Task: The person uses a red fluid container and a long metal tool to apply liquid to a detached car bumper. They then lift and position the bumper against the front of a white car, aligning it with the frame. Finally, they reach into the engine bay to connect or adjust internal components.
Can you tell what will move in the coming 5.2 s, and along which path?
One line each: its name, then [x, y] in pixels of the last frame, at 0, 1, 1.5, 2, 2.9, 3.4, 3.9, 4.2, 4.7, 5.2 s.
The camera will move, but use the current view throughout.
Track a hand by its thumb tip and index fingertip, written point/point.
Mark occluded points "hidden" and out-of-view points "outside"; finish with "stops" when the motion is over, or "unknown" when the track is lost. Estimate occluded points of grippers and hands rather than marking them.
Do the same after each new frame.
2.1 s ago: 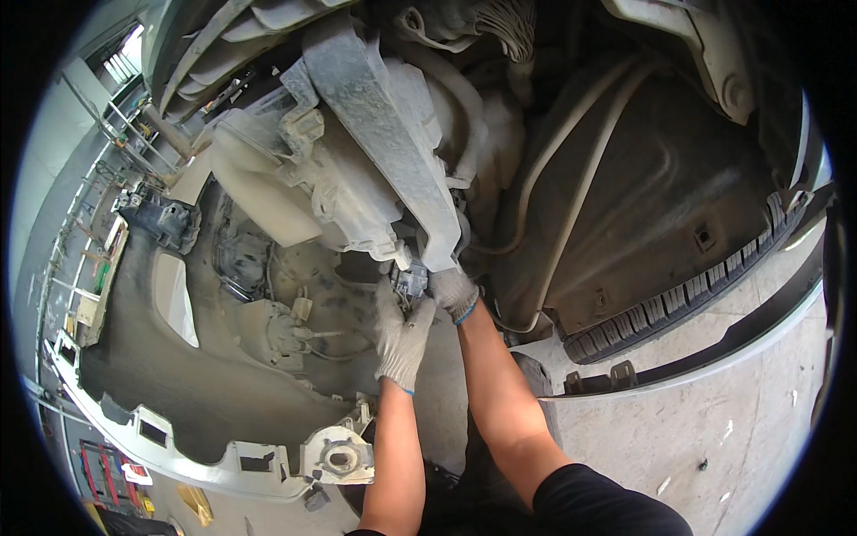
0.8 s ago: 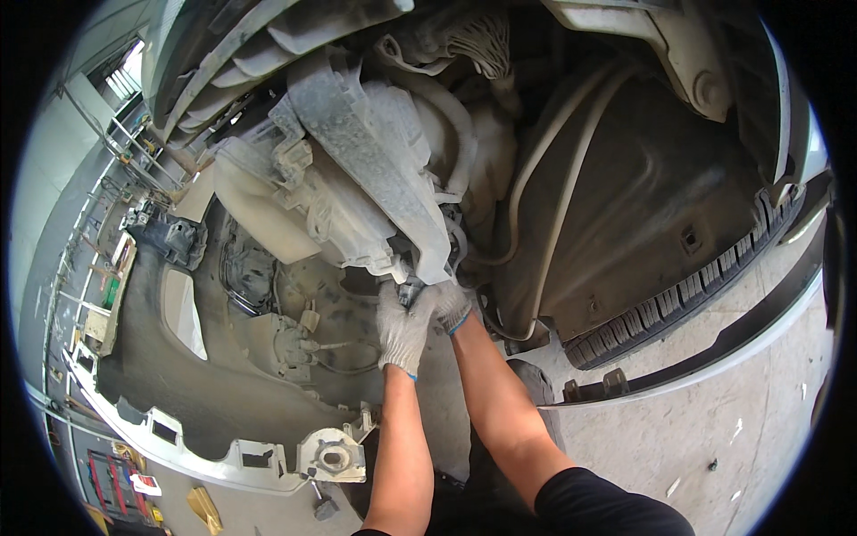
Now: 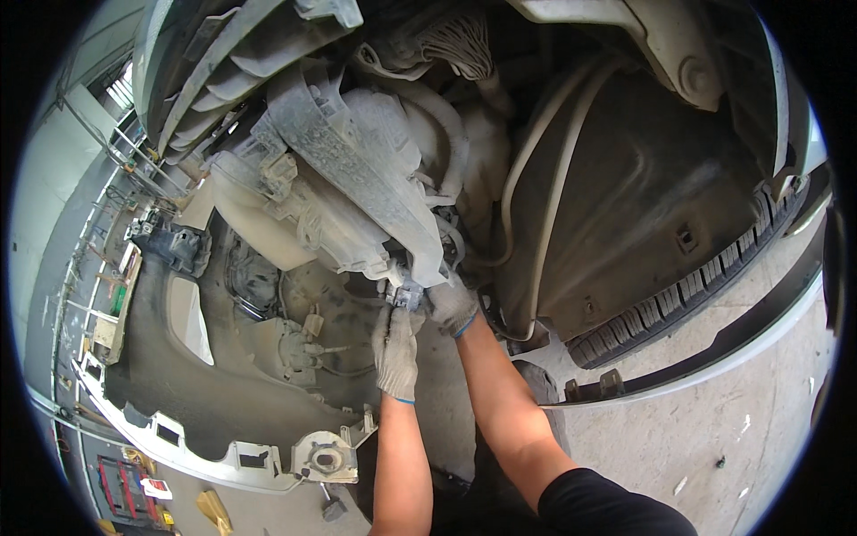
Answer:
left hand: [400, 307]/[401, 297] [399, 284]/[409, 290] [384, 278]/[404, 291] [384, 269]/[399, 285] [405, 261]/[398, 250] [408, 263]/[397, 248] [394, 258]/[380, 241] [399, 257]/[387, 242] [407, 255]/[399, 245] [396, 265]/[389, 257]
right hand: [408, 270]/[401, 253] [409, 275]/[408, 256] [412, 268]/[405, 254] [407, 264]/[406, 249] [410, 265]/[412, 255] [409, 267]/[411, 250] [404, 264]/[411, 253] [405, 263]/[416, 254] [412, 261]/[423, 238] [407, 263]/[408, 249]

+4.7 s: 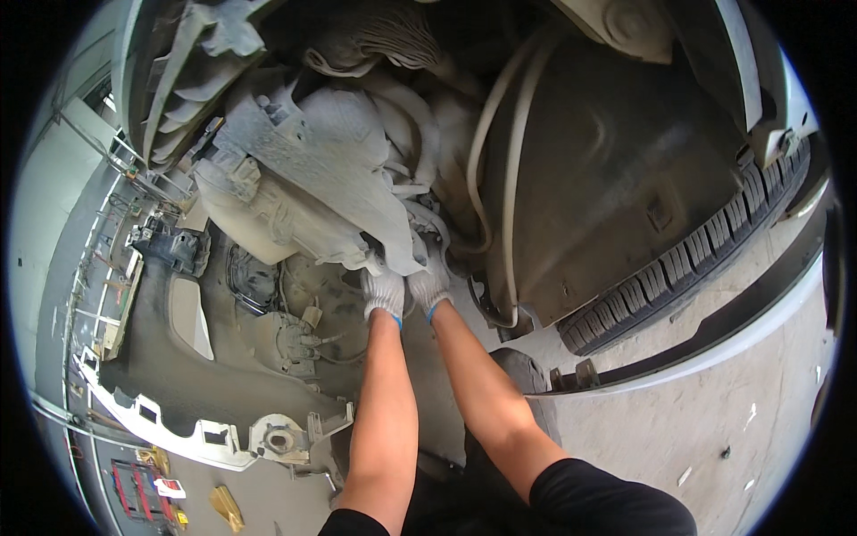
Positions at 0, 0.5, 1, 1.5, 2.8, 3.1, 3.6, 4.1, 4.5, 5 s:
left hand: [391, 247]/[384, 238] [382, 258]/[376, 250] [383, 254]/[380, 242] [357, 259]/[366, 246] [362, 258]/[374, 246] [368, 264]/[379, 249] [360, 267]/[372, 258] [364, 271]/[370, 259] [385, 257]/[380, 252] [394, 255]/[379, 254]
right hand: [396, 253]/[407, 230] [390, 255]/[392, 241] [385, 258]/[395, 247] [389, 255]/[391, 238] [404, 259]/[398, 250] [402, 259]/[397, 250] [404, 254]/[391, 252] [410, 252]/[394, 251] [413, 261]/[411, 253] [405, 253]/[405, 246]

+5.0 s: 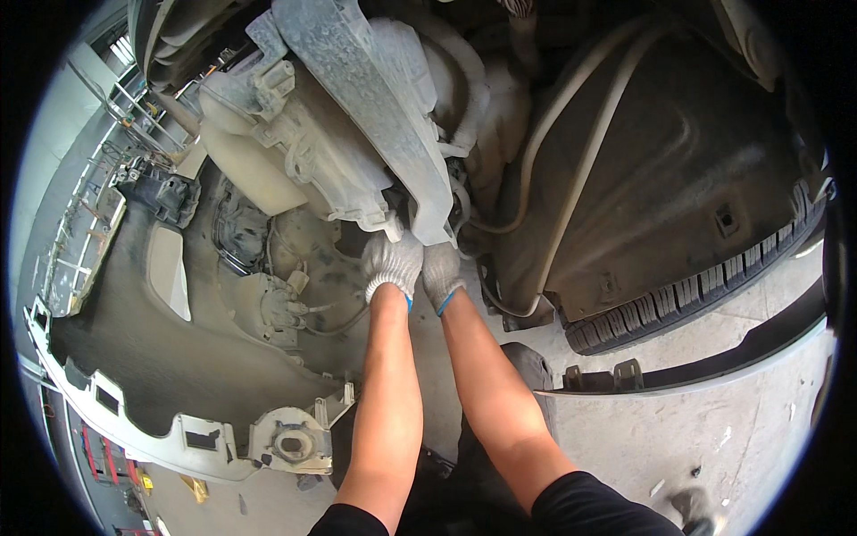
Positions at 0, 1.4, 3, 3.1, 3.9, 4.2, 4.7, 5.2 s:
left hand: [410, 221]/[391, 219] [412, 227]/[399, 218] [398, 227]/[394, 218] [397, 226]/[393, 218] [399, 229]/[391, 220] [416, 256]/[398, 250] [424, 445]/[425, 439] outside
right hand: [418, 222]/[418, 215] [420, 222]/[423, 209] [410, 229]/[418, 217] [409, 229]/[417, 217] [405, 237]/[413, 225] [420, 238]/[428, 232] [449, 327]/[448, 327] [580, 481]/[595, 477]

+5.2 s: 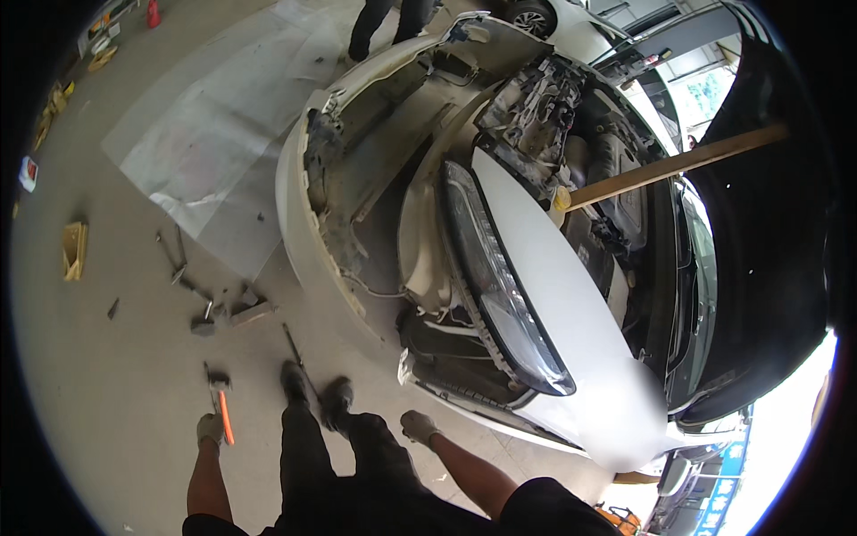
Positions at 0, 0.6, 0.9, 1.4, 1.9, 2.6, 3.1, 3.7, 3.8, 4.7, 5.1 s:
red plastic fluid bottle: [153, 15] [153, 15] [153, 15] [153, 15] [153, 15] [153, 15] [153, 15] [153, 15] [153, 15] [130, 41] [109, 67]
long screwdriver with red-orange handle: hidden hidden hidden outside outside outside outside outside outside [115, 34] [85, 62]
left hand: [218, 415]/[221, 423] [243, 499]/[251, 502] [181, 478]/[188, 479] [95, 409]/[101, 412] [36, 238]/[40, 245] unknown
right hand: [401, 424]/[405, 427] [381, 389]/[384, 392] [301, 355]/[317, 356] [251, 292]/[265, 287] [63, 160]/[69, 162] [143, 70]/[142, 75] [141, 11]/[144, 15] outside [156, 3]/[156, 4] unknown

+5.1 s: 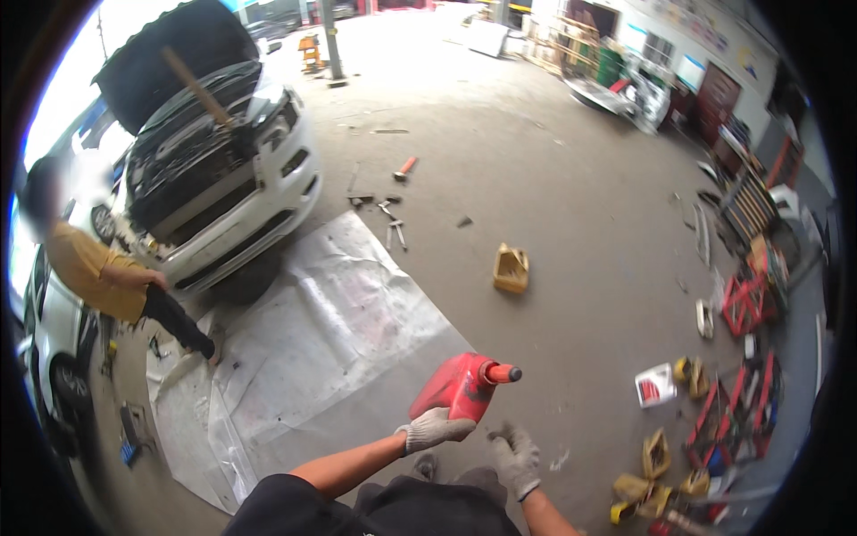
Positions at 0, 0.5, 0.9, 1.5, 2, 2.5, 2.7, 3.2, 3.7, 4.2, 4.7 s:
red plastic fluid bottle: [453, 389] [372, 309] [366, 246] [352, 151] [324, 109] [328, 121] [326, 120] [326, 126] [322, 134] [327, 135] [329, 140]
long screwdriver with red-orange handle: [495, 373] [401, 266] [389, 174] [386, 90] [354, 51] [334, 59] [327, 59] [318, 66] [317, 69] [310, 73] [309, 77]
left hand: [472, 425]/[463, 433] [385, 275]/[378, 292] [366, 196]/[364, 210] [353, 109]/[355, 118] [329, 77]/[332, 83] [322, 89]/[326, 93] [322, 91]/[326, 94] [319, 92]/[322, 95] [316, 98]/[317, 102] [319, 99]/[324, 102] [322, 101]/[326, 110]
right hand: [494, 447]/[507, 420] [405, 240]/[406, 234] [392, 136]/[394, 139] [392, 65]/[391, 66] [363, 37]/[361, 39] [339, 48]/[339, 50] [333, 50]/[332, 53] [320, 57]/[319, 62] [320, 59]/[319, 63] [318, 65]/[316, 69] [319, 69]/[317, 73]

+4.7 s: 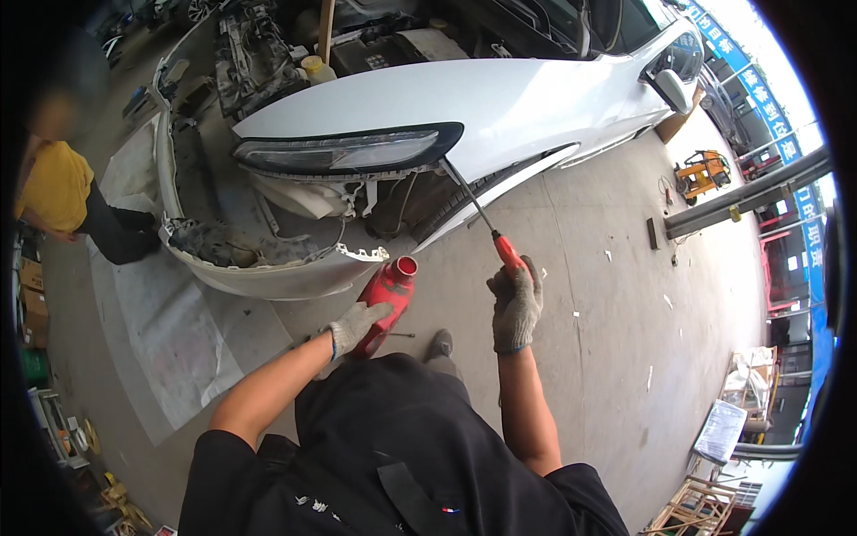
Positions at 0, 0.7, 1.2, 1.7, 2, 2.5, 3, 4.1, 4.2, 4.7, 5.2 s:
red plastic fluid bottle: [382, 306] [370, 308] [384, 301] [406, 294] [408, 298] [394, 315] [400, 313] [420, 244] [421, 248] [413, 263] [405, 280]
long screwdriver with red-orange handle: [495, 234] [483, 245] [499, 267] [536, 280] [498, 275] [430, 306] [466, 295] [508, 234] [508, 234] [492, 238] [487, 243]
left hand: [387, 306]/[384, 314] [373, 309]/[373, 321] [387, 302]/[386, 312] [415, 305]/[407, 310] [416, 318]/[408, 326] [402, 352]/[396, 348] [408, 333]/[401, 341] [431, 226]/[431, 234] [431, 229]/[431, 239] [423, 254]/[420, 263] [411, 277]/[411, 282]
right hand: [523, 269]/[522, 258] [501, 278]/[506, 269] [525, 299]/[527, 289] [580, 284]/[576, 277] [526, 270]/[529, 266] [426, 310]/[437, 303] [483, 307]/[492, 295] [533, 262]/[537, 255] [530, 262]/[534, 256] [507, 269]/[513, 263] [499, 275]/[506, 269]

